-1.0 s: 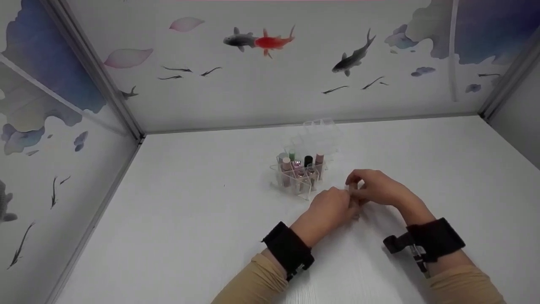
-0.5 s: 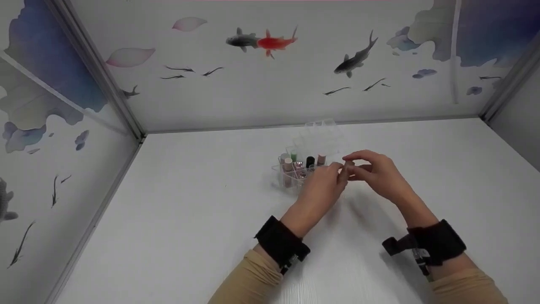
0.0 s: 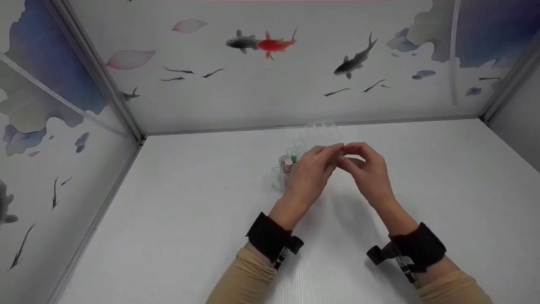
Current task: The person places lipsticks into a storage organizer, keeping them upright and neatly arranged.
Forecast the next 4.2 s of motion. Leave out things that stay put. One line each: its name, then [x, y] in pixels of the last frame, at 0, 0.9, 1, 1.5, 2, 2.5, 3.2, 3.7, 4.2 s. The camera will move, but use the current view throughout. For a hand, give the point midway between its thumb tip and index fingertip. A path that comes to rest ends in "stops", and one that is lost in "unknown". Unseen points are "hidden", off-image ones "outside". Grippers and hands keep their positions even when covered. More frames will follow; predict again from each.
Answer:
nude-pink lipstick tube: [334, 163] [310, 149] [310, 149] [306, 148] [307, 151] [306, 154] [304, 160] hidden hidden
left hand: [342, 156] [315, 137] [314, 137] [314, 139] [314, 142] [307, 145] [306, 154] stops
right hand: [342, 155] [320, 139] [319, 140] [318, 142] [318, 144] [317, 149] [315, 157] [311, 161] [310, 161]

